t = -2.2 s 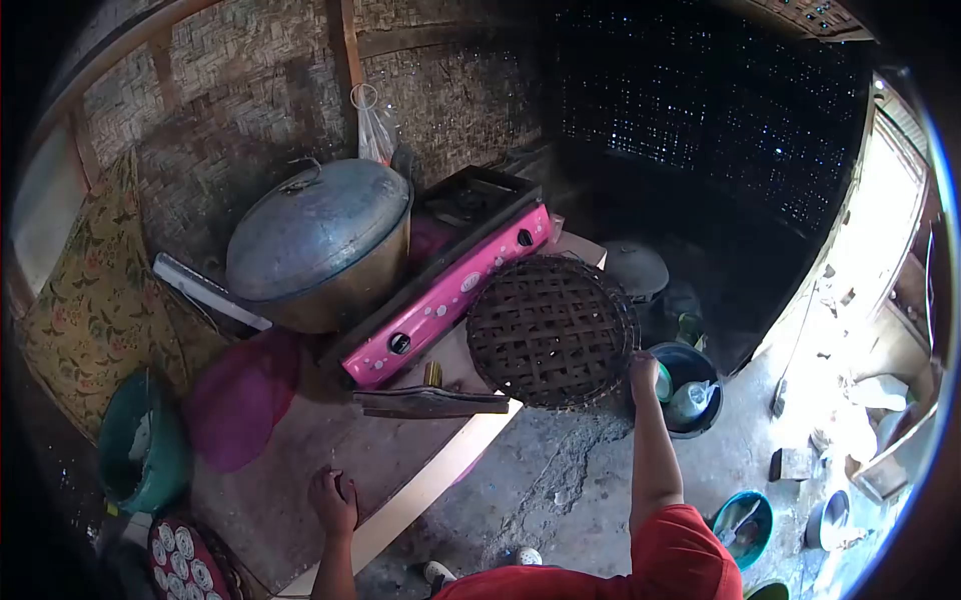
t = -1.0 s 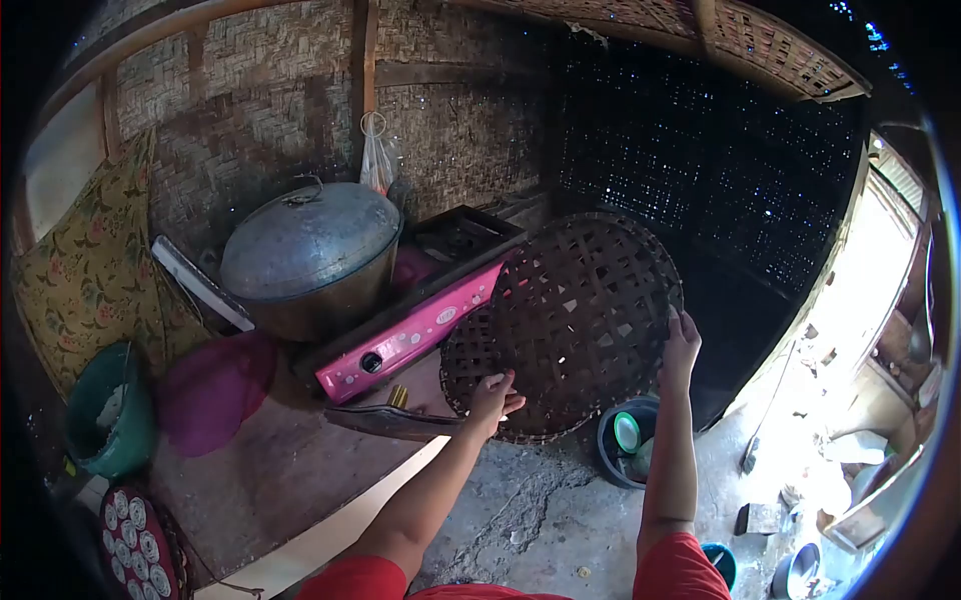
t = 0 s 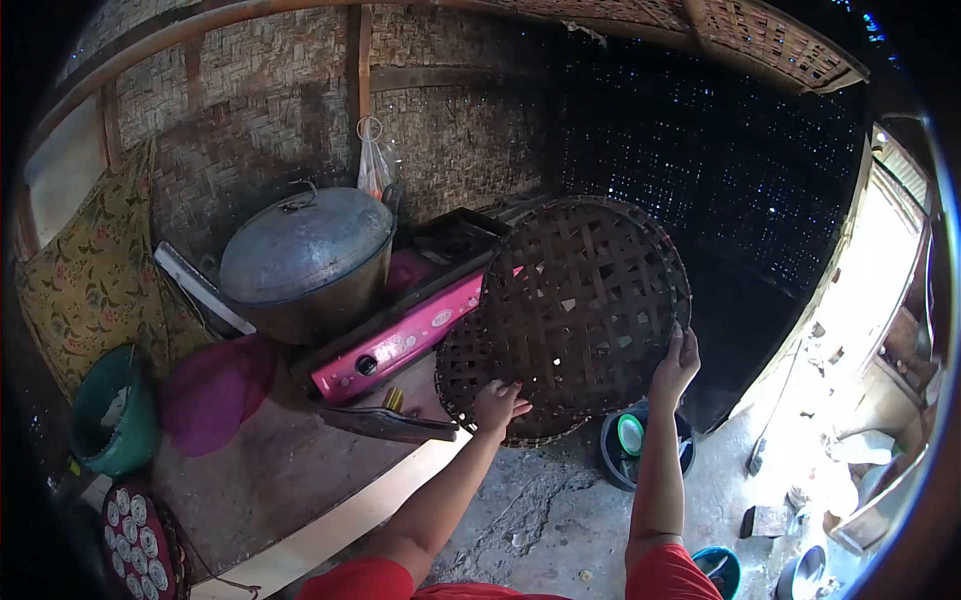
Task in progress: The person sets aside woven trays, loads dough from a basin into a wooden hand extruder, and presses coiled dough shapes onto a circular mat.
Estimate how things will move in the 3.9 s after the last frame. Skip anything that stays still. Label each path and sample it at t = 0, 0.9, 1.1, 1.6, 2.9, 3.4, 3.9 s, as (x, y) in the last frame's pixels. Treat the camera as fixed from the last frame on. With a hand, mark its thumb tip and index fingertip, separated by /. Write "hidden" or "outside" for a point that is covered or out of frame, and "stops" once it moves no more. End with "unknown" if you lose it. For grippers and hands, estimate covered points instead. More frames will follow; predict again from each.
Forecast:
round woven bamboo lattice tray: (587, 307) (716, 311) (701, 289) (318, 416) (134, 436) (137, 424) (145, 407)
dark round woven bamboo tray: (544, 339) (514, 351) (511, 358) (539, 351) stops
left hand: (518, 383)/(513, 390) (466, 384)/(463, 387) (463, 381)/(454, 374) (212, 442)/(238, 421) unknown
right hand: (677, 330)/(672, 321) (759, 366)/(762, 358) (761, 373)/(767, 358) (363, 520)/(336, 505) (129, 442)/(118, 418) (134, 428)/(123, 407) (148, 398)/(140, 385)

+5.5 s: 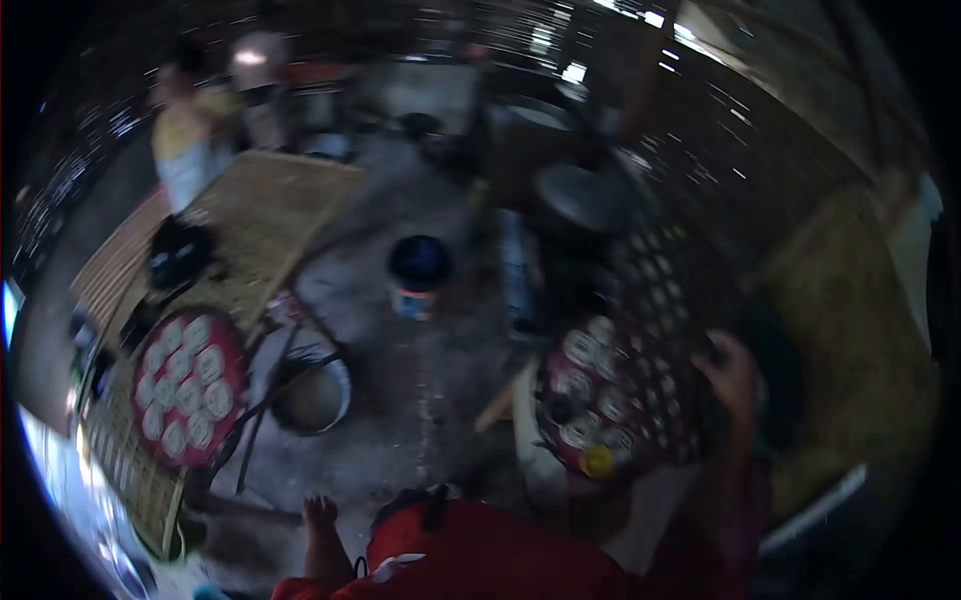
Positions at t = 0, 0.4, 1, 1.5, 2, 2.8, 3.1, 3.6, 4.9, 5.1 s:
round woven bamboo lattice tray: (655, 345) (612, 378) (605, 394) stops
round pink mesh mat: (725, 534) (725, 534) (725, 534) (725, 534) (725, 534) (725, 534) (722, 538) (770, 536) (637, 582) (637, 582)
left hand: (328, 499)/(322, 494) (323, 477)/(326, 479) (366, 462)/(364, 466) (360, 473)/(358, 472) (384, 450)/(377, 451) (516, 545)/(514, 546) (542, 594)/(544, 594) outside outside outside
right hand: (697, 362)/(712, 338) (635, 390)/(654, 371) (617, 403)/(636, 385) (615, 404)/(635, 387) (690, 507)/(698, 507) (647, 591)/(662, 587) (684, 578)/(692, 576) outside/(763, 595) outside outside

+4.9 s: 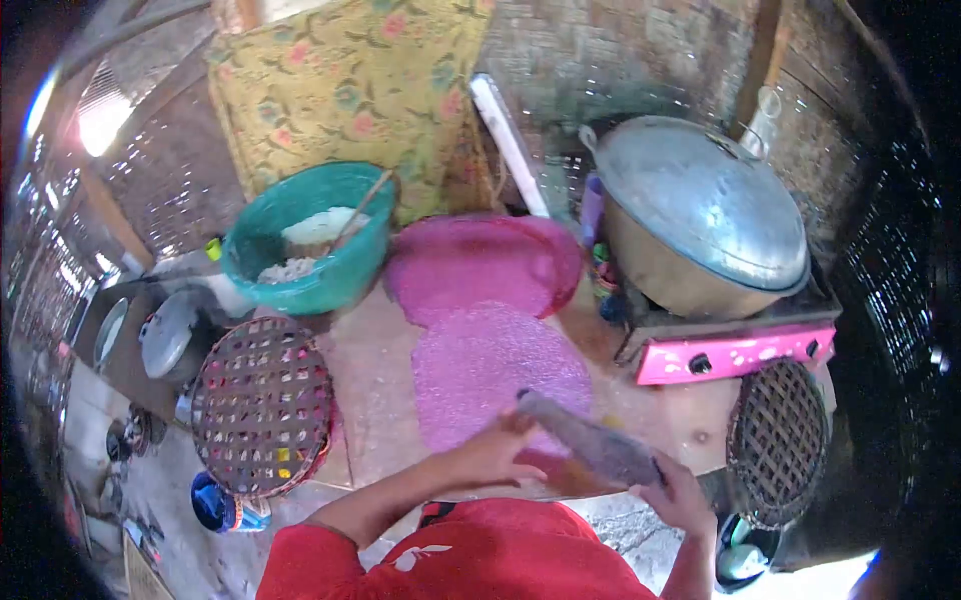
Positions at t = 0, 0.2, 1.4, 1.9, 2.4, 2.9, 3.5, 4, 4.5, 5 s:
wooden extruder half with brass barrel: (589, 457) (526, 467) (414, 348) (305, 362) (87, 349) (74, 351) (189, 202) (167, 194) (195, 212) (226, 211)
wooden extruder half with white plunger: (604, 447) (537, 455) (482, 316) (423, 254) (143, 298) (133, 332) hidden hidden hidden (167, 273)
wooden spatula: (359, 210) (359, 210) (359, 210) (359, 210) (350, 235) (348, 246) (319, 223) (334, 252) (355, 223) (286, 172)
left hand: (538, 476)/(541, 423) (546, 493)/(546, 448) (369, 363)/(378, 332) (295, 354)/(288, 330) (98, 320)/(94, 311) (86, 335)/(82, 324) (187, 197)/(176, 185) (172, 180)/(155, 176) (182, 205)/(175, 191) (209, 210)/(206, 197)
right hand: (636, 488)/(653, 448) (580, 501)/(585, 452) (402, 222)/(398, 186) (458, 181)/(453, 176) (353, 211)/(351, 207) (346, 237)/(349, 231) (319, 214)/(327, 208) (327, 247)/(333, 243) (323, 241)/(329, 239) (299, 150)/(298, 150)

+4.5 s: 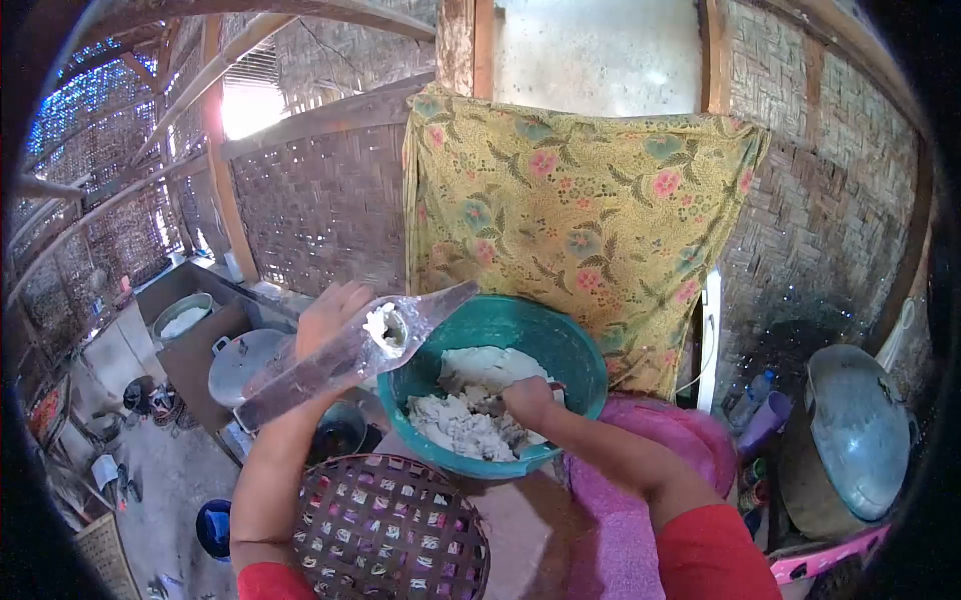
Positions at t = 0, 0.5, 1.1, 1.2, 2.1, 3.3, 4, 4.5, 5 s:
wooden extruder half with brass barrel: (381, 333) (411, 340) (500, 305) (492, 309) (410, 298) (440, 346) (471, 320) (507, 355) (480, 306)
wooden extruder half with white plunger: hidden (294, 374) (351, 359) (347, 368) hidden (320, 373) (349, 372) (366, 375) (366, 388)
wooden spatula: (547, 388) (534, 343) (545, 292) (535, 292) (530, 421) (549, 365) (553, 312) (555, 350) (527, 338)
left hand: (383, 337)/(375, 310) (408, 345)/(408, 325) (481, 318)/(478, 282) (484, 321)/(476, 287) (425, 299)/(405, 272) (426, 334)/(422, 321) (459, 316)/(448, 298) (495, 330)/(488, 319) (491, 311)/(477, 285)
right hand: (515, 405)/(521, 403) (599, 348)/(589, 342) (574, 310)/(562, 298) (561, 320)/(553, 310) (552, 421)/(558, 413) (585, 374)/(577, 385) (608, 336)/(594, 311) (572, 372)/(558, 352) (558, 366)/(553, 349)

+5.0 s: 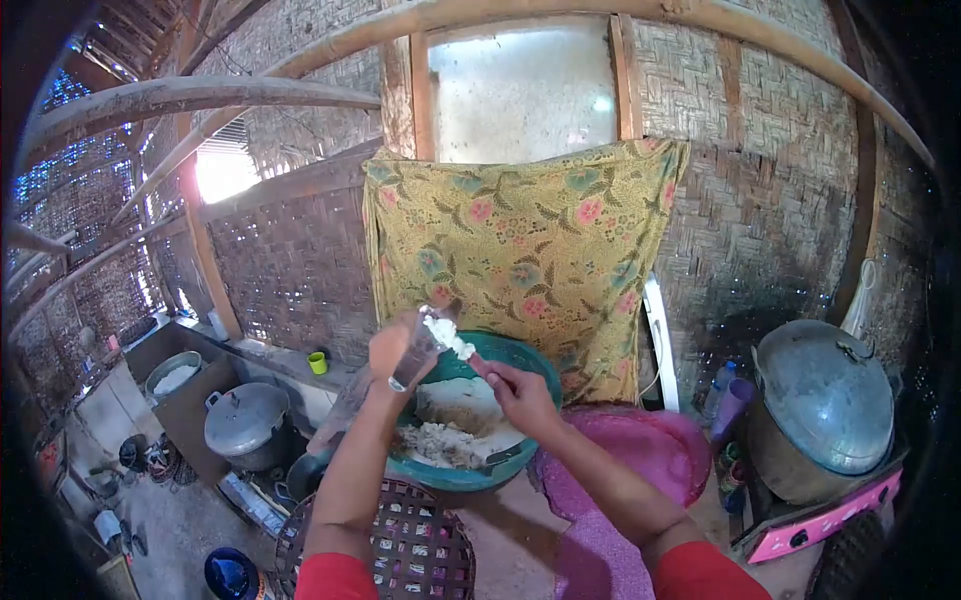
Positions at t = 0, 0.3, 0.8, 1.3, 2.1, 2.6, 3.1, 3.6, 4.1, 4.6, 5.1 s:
wooden extruder half with brass barrel: (428, 336) (383, 316) (457, 458) (571, 584) outside outside outside outside outside outside outside
wooden extruder half with white plunger: (345, 408) (329, 392) (605, 525) (652, 576) (648, 580) (609, 585) (615, 584) (616, 587) outside (611, 596) (621, 589)
wooden spatula: (475, 360) (514, 417) (522, 407) (530, 397) stops
left hand: (437, 339)/(424, 320) (398, 328)/(384, 310) (495, 462)/(487, 442) outside/(612, 591) (552, 501)/(592, 503) (530, 518)/(552, 528) (528, 512)/(555, 521) (534, 515)/(558, 524) (545, 529)/(558, 542) (537, 529)/(539, 541) (540, 495)/(549, 517)
right hand: (496, 377)/(492, 364) (516, 419)/(520, 408) (641, 496)/(575, 517) outside/(670, 548) (691, 587)/outside (643, 596)/outside (651, 594)/outside (649, 598)/outside outside outside (624, 593)/(603, 594)

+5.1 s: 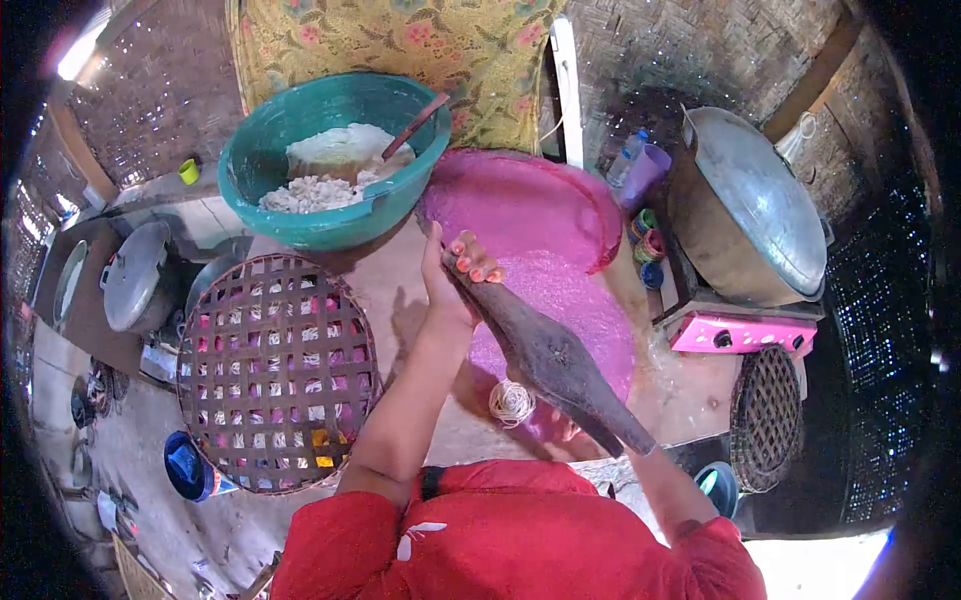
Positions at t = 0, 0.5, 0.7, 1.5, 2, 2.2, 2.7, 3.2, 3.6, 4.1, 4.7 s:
wooden extruder half with brass barrel: (538, 375) (510, 383) (511, 378) (587, 399) (602, 395) (593, 390) (609, 396) (591, 381) (606, 363) (628, 381) (640, 373)
wooden extruder half with white plunger: (554, 355) (529, 368) (531, 359) (597, 383) (615, 382) (605, 376) (621, 382) (597, 364) (615, 349) (637, 370) (650, 363)
left hand: (432, 224)/(447, 252) (353, 192)/(391, 254) (342, 189)/(384, 246) (505, 285)/(533, 303) (510, 279)/(538, 300) (507, 261)/(532, 286) (521, 280)/(540, 305) (494, 283)/(505, 309) (491, 212)/(511, 252) (540, 281)/(569, 302) (553, 263)/(576, 285)
right hand: (558, 361)/(530, 364) (515, 436)/(505, 427) (525, 430)/(526, 410) (643, 392)/(620, 436) (662, 393)/(654, 446) (651, 391)/(645, 445) (672, 386)/(648, 430) (609, 387)/(584, 407) (625, 378)/(596, 381) (670, 378)/(664, 423) (684, 371)/(686, 419)

